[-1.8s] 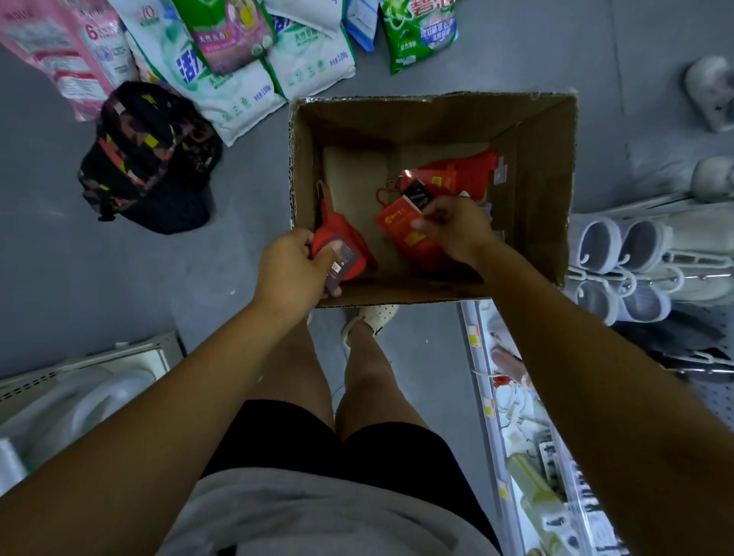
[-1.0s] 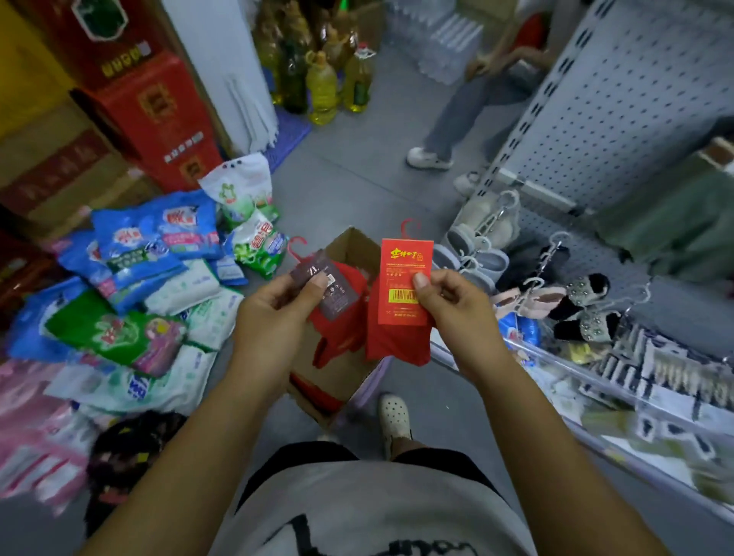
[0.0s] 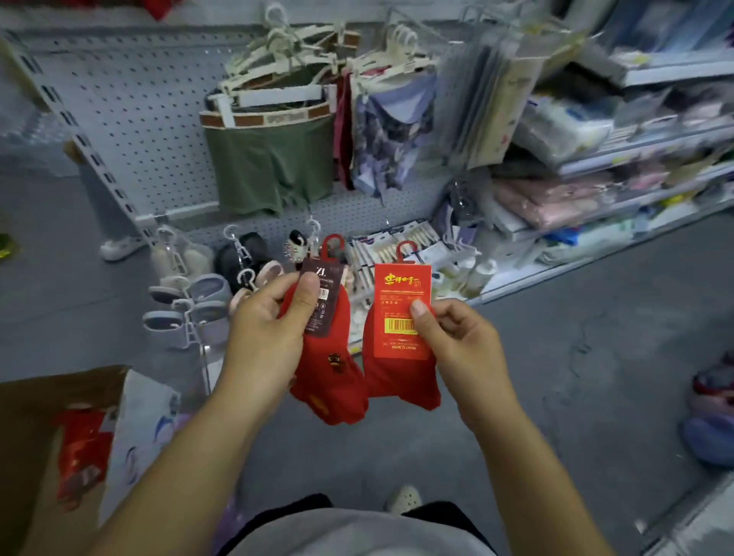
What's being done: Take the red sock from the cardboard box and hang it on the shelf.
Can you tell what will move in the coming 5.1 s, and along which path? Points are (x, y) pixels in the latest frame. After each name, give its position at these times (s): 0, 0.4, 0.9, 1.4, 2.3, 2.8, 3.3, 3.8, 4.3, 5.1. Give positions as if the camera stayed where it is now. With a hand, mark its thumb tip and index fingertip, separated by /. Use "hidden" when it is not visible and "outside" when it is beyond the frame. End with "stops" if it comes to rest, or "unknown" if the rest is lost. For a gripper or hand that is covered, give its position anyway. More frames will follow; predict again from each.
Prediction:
red socks with brown tag and gold diamond emblem: (328, 350) (511, 279) (554, 197) (500, 123) (501, 55) (522, 19) outside outside outside outside
plain red socks with red fortune tag: (401, 336) (563, 277) (571, 204) (529, 120) (543, 51) (576, 2) outside outside outside outside
left hand: (318, 269)/(329, 274) (518, 219)/(507, 216) (555, 135)/(584, 164) (515, 76)/(529, 99) (490, 6)/(506, 3) outside outside outside outside outside
right hand: (416, 306)/(414, 320) (557, 253)/(550, 265) (573, 173)/(551, 181) (533, 109)/(532, 110) (542, 45)/(536, 47) outside outside outside outside outside

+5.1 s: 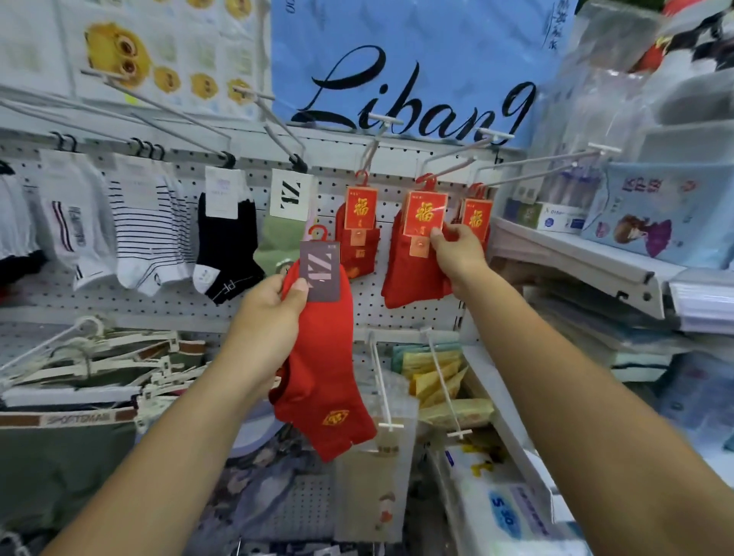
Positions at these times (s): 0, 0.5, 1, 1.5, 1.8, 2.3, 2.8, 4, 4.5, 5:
red socks with brown tag and gold diamond emblem: (321, 350) (128, 317) outside outside outside outside outside outside hidden hidden
plain red socks with red fortune tag: (417, 250) (354, 235) hidden hidden hidden hidden hidden hidden hidden hidden
left hand: (304, 276)/(324, 277) (99, 248)/(123, 247) outside outside outside outside outside outside unknown
right hand: (436, 226)/(439, 227) (192, 241)/(199, 246) outside outside outside outside outside outside outside unknown

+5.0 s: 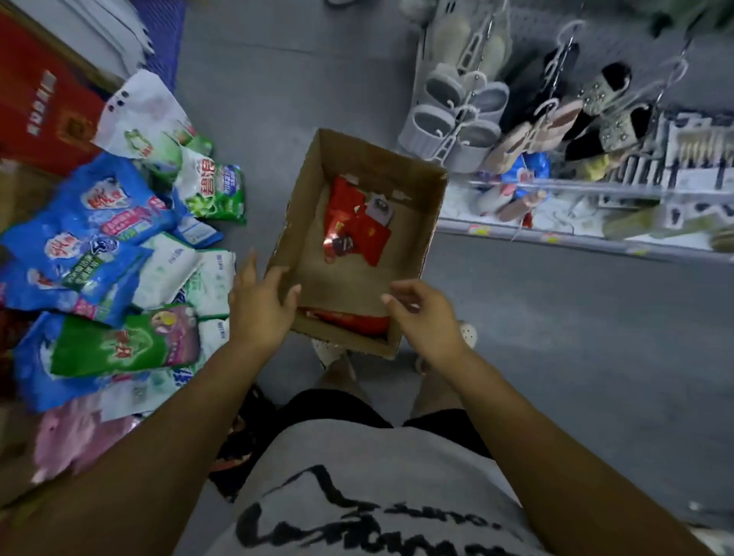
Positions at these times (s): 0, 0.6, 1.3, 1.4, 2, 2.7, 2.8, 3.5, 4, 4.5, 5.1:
red socks with fortune tag and round orange sticker: (350, 322) (333, 314) (331, 262) (326, 266) (320, 263) (322, 276) (326, 280) (628, 295) outside outside outside
red socks with brown tag and gold lettering: (366, 237) (366, 237) (366, 237) (366, 237) (365, 232) (372, 252) (381, 256) (655, 325) outside outside outside
left hand: (295, 288)/(284, 272) (295, 303)/(287, 269) (315, 265)/(310, 262) (331, 258)/(334, 270) (323, 251)/(323, 250) (323, 257)/(325, 261) (326, 254)/(330, 264) (634, 282)/(611, 252) outside outside outside
right hand: (384, 297)/(390, 288) (345, 324)/(357, 318) (352, 275)/(346, 285) (354, 281)/(345, 286) (365, 233)/(379, 243) (376, 250)/(377, 247) (387, 257)/(386, 252) (702, 372)/(682, 329) outside outside outside

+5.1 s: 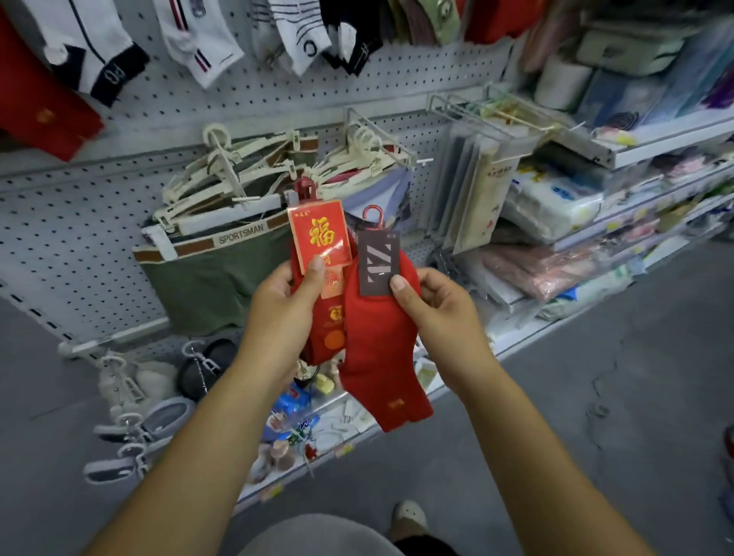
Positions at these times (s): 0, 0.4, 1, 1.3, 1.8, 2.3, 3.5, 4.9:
red socks with fortune tag and round orange sticker: (325, 281) (232, 245) outside outside outside outside outside (583, 52)
red socks with brown tag and gold lettering: (381, 330) (320, 248) (52, 180) (16, 197) (93, 174) (76, 132) outside hidden
left hand: (321, 255)/(332, 251) (201, 216)/(216, 212) outside outside outside outside outside outside
right hand: (397, 281)/(390, 284) (320, 202)/(311, 204) (8, 73)/outside outside (64, 86)/(76, 99) (14, 8)/(29, 26) outside (602, 18)/(587, 33)

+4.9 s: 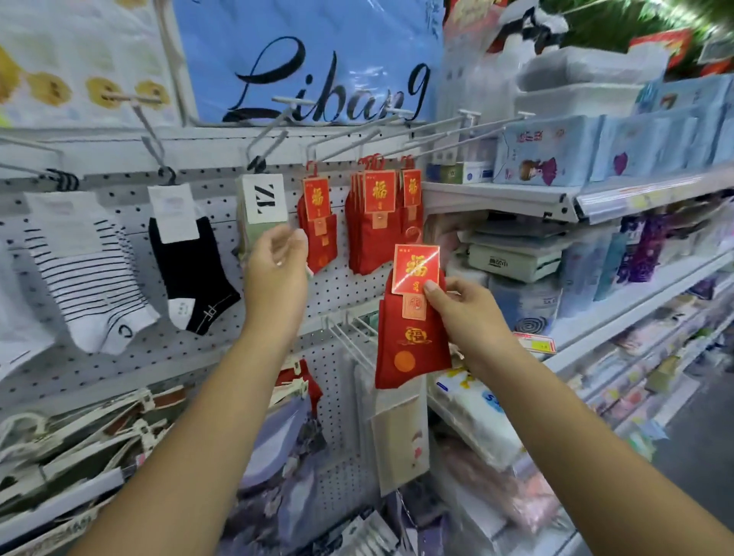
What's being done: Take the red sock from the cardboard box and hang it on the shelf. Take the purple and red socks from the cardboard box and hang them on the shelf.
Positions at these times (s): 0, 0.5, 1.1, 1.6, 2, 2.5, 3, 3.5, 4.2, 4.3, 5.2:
red socks with fortune tag and round orange sticker: (413, 315) (442, 253) (428, 211) (424, 206) (419, 213) (434, 209) (434, 209) hidden hidden hidden hidden
left hand: (300, 228)/(297, 222) (386, 168)/(340, 138) (393, 188)/(347, 179) (424, 166)/(405, 140) (427, 182)/(398, 157) (429, 194)/(402, 154) (441, 295)/(415, 265) outside/(276, 551) unknown
right hand: (427, 278)/(424, 286) (452, 228)/(451, 232) (436, 191)/(434, 191) (430, 189)/(427, 189) (424, 196)/(419, 196) (439, 208)/(433, 202) (456, 264)/(443, 243) (370, 515)/(326, 469) unknown

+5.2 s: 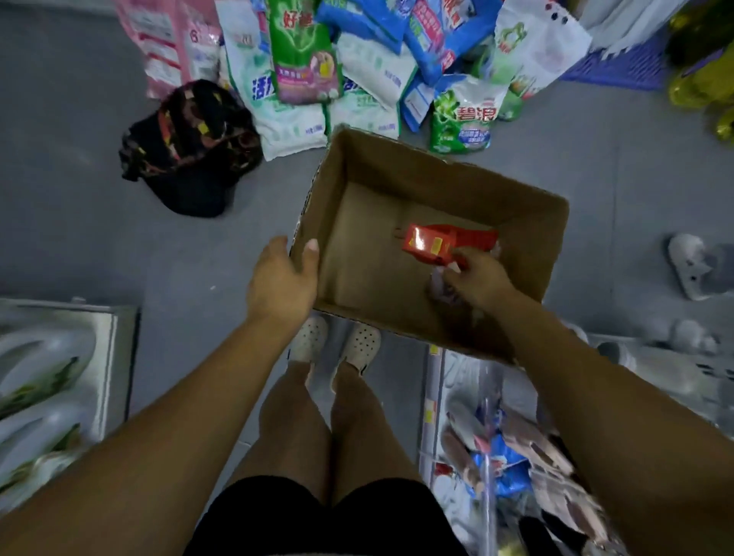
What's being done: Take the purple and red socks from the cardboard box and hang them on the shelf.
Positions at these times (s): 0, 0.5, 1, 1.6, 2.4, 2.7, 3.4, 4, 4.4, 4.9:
red socks with fortune tag and gold lettering: (447, 243) (436, 244) (434, 292) (433, 262) outside outside hidden hidden hidden hidden
purple bear socks with white tag: (444, 287) (444, 287) (428, 277) (402, 262) (488, 468) outside outside hidden hidden hidden
left hand: (310, 240)/(290, 246) (301, 235)/(301, 253) (299, 236)/(302, 254) (304, 235)/(299, 247) (484, 352)/(486, 383) (579, 483)/(576, 487) unknown
right hand: (440, 271)/(446, 260) (423, 258)/(441, 242) (410, 293)/(428, 289) (423, 251)/(426, 249) outside/(539, 515) outside unknown

